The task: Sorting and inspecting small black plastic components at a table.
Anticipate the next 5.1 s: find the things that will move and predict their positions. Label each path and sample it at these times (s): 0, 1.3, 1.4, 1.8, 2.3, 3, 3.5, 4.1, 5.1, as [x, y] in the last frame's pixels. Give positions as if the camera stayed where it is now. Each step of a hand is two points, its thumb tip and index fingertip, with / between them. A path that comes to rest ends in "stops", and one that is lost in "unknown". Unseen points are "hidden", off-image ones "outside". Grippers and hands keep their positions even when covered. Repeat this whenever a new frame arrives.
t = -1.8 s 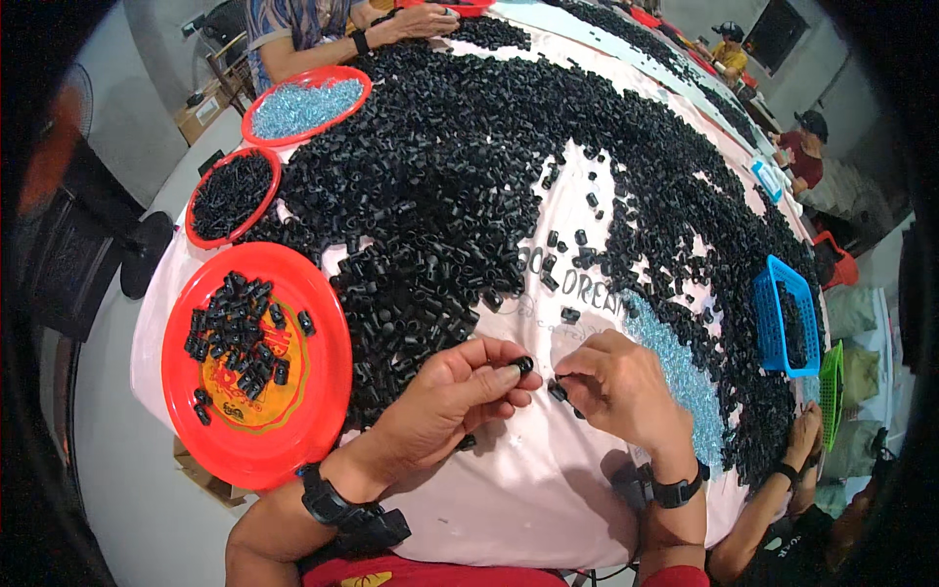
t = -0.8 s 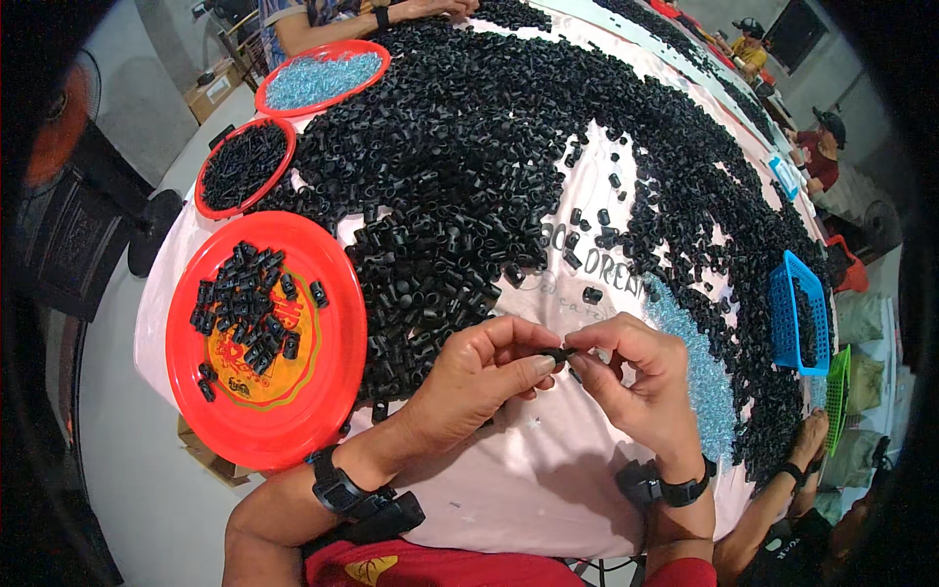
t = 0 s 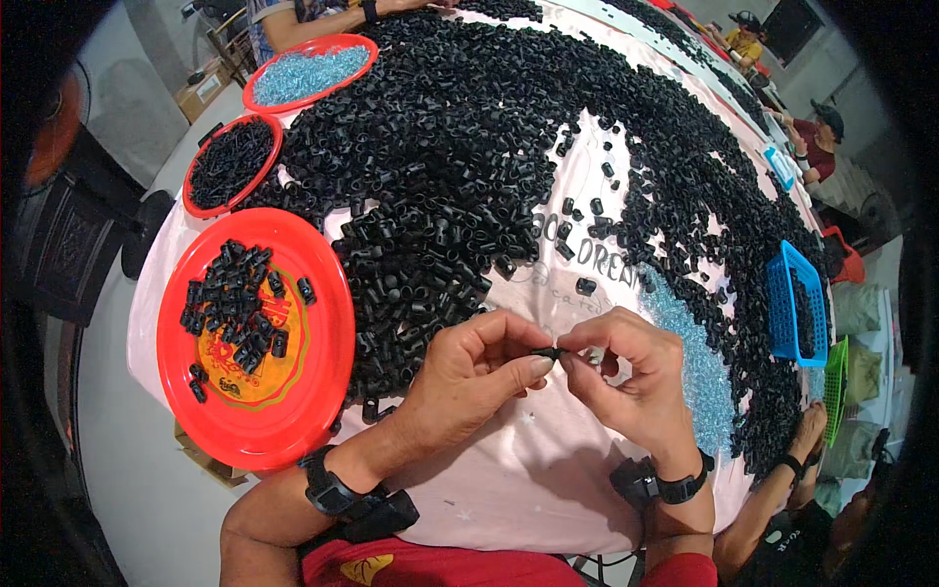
left hand: [546, 365]/[550, 344] [546, 373]/[551, 363] [542, 373]/[544, 365] [539, 369]/[544, 363] [541, 351]/[552, 350] [545, 355]/[556, 337] [544, 363]/[552, 342] [540, 371]/[546, 360] [540, 347]/[547, 340]
right hand: [570, 361]/[569, 342] [568, 374]/[574, 359] [564, 377]/[568, 363] [566, 374]/[565, 354] [572, 365]/[567, 347] [580, 358]/[570, 334] [578, 358]/[568, 335] [569, 371]/[569, 356] [547, 377]/[549, 332]

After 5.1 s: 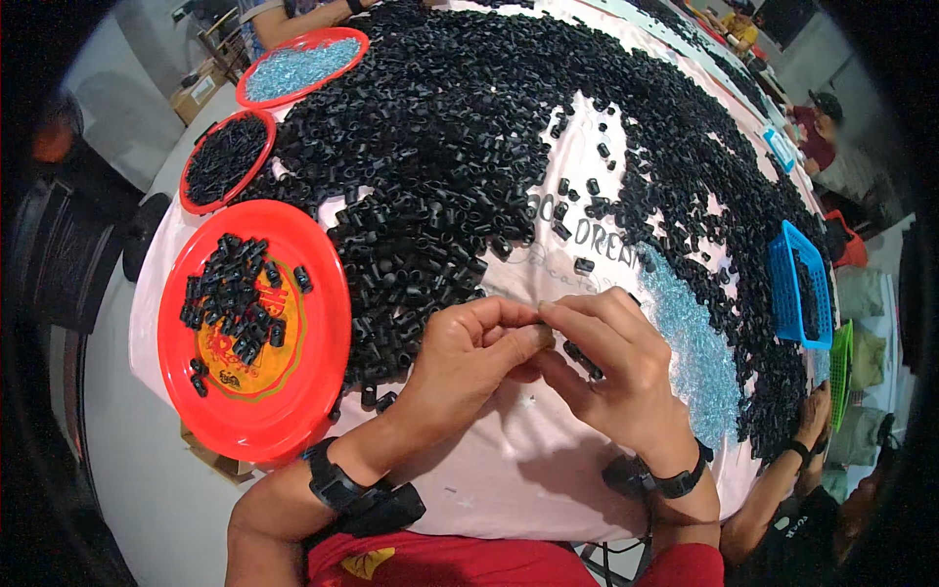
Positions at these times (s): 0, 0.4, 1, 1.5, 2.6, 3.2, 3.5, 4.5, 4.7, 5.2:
left hand: [540, 327]/[547, 320] [555, 334]/[570, 334] [546, 332]/[572, 355] [545, 329]/[573, 358] [420, 313]/[468, 318] outside/[696, 557] [554, 570]/[603, 532] [539, 381]/[547, 299] [534, 370]/[541, 304] [574, 284]/[588, 249]
right hand: [548, 358]/[548, 311] [545, 364]/[547, 303] [551, 358]/[552, 308] [543, 357]/[547, 311] [532, 359]/[546, 298] [552, 362]/[540, 326] [518, 376]/[496, 339] [643, 286]/[633, 268] [627, 292]/[614, 267] [619, 280]/[615, 256]

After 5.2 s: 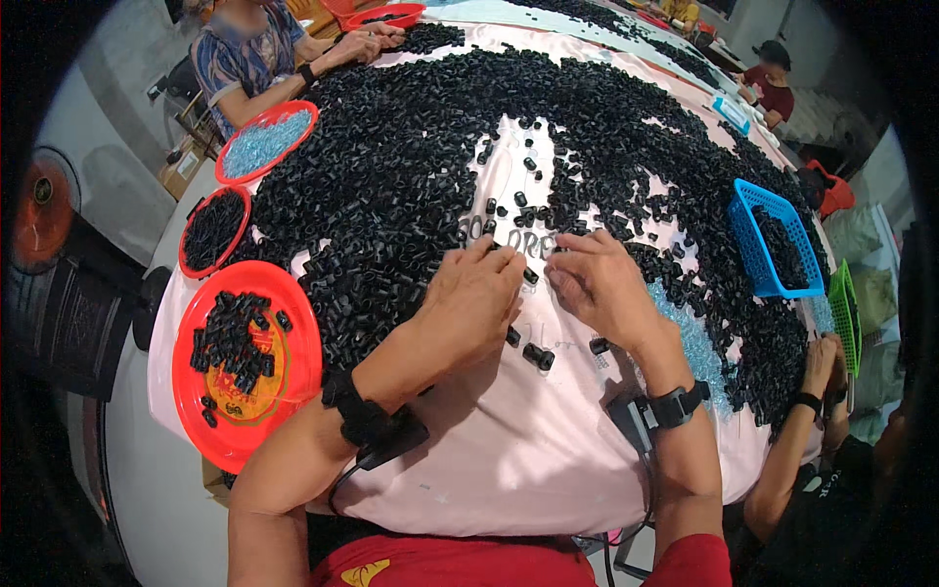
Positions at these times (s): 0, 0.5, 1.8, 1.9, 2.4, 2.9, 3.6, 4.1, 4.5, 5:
black plastic cap: hidden hidden [482, 308] [478, 323] [486, 337] [477, 343] [502, 335] [493, 333] stops
left hand: [515, 291]/[523, 256] [504, 228]/[504, 221] [466, 329]/[474, 304] [470, 331]/[484, 304] [483, 353]/[488, 321] [477, 357]/[476, 333] [481, 340]/[493, 337] [476, 333]/[499, 332] stops
right hand: [561, 278]/[553, 257] [556, 278]/[550, 264] [576, 283]/[570, 276] [571, 286]/[568, 281] [580, 293]/[578, 289] [588, 324]/[592, 308] [527, 328]/[518, 312] [516, 337]/[493, 315] [523, 335]/[496, 318] [526, 337]/[498, 322]

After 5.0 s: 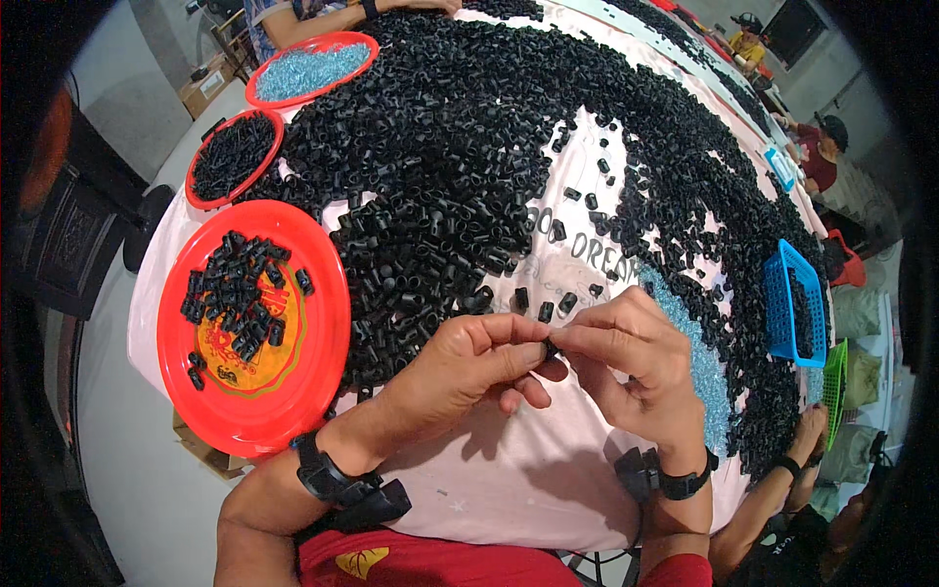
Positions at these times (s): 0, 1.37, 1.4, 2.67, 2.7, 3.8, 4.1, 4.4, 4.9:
black plastic cap: [549, 349] [533, 326] [535, 327] [544, 336] [544, 336] [539, 349] stops
small black plastic insert: [594, 289] hidden hidden [562, 331] [562, 331] [550, 346] hidden hidden hidden
left hand: [540, 348]/[558, 343] [530, 328]/[539, 322] [531, 330]/[539, 325] [536, 341]/[547, 331] [536, 341]/[546, 331] [533, 357]/[534, 349] [529, 360]/[527, 350] [529, 362]/[527, 350] [529, 350]/[538, 345]
right hand: [583, 355]/[565, 336] [608, 308]/[590, 282] [609, 306]/[594, 280] [580, 344]/[562, 318] [578, 344]/[561, 320] [565, 362]/[556, 335] [563, 364]/[558, 346] [559, 370]/[550, 346] [534, 377]/[536, 328]

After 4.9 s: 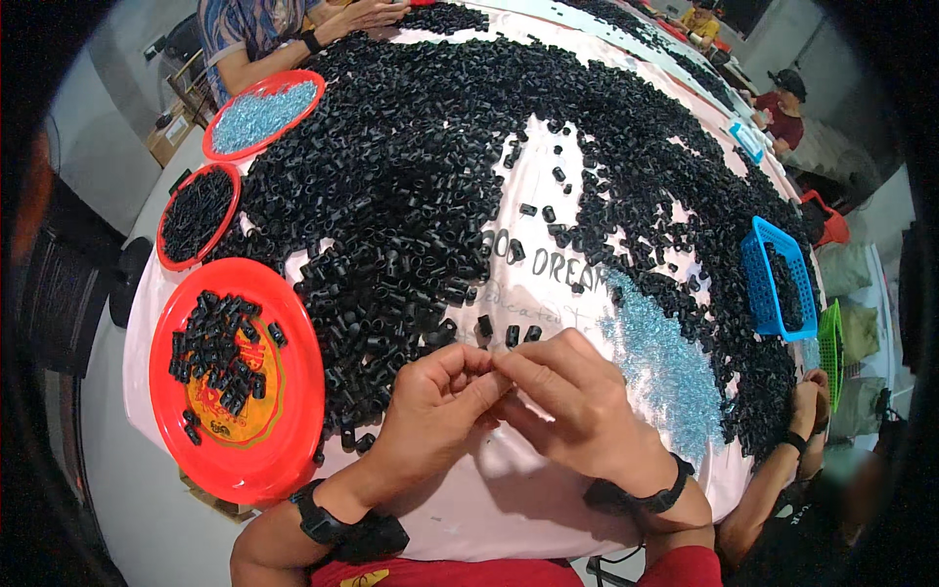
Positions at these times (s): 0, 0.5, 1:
left hand: [499, 376]/[509, 368] [498, 380]/[520, 374] [497, 369]/[531, 388]

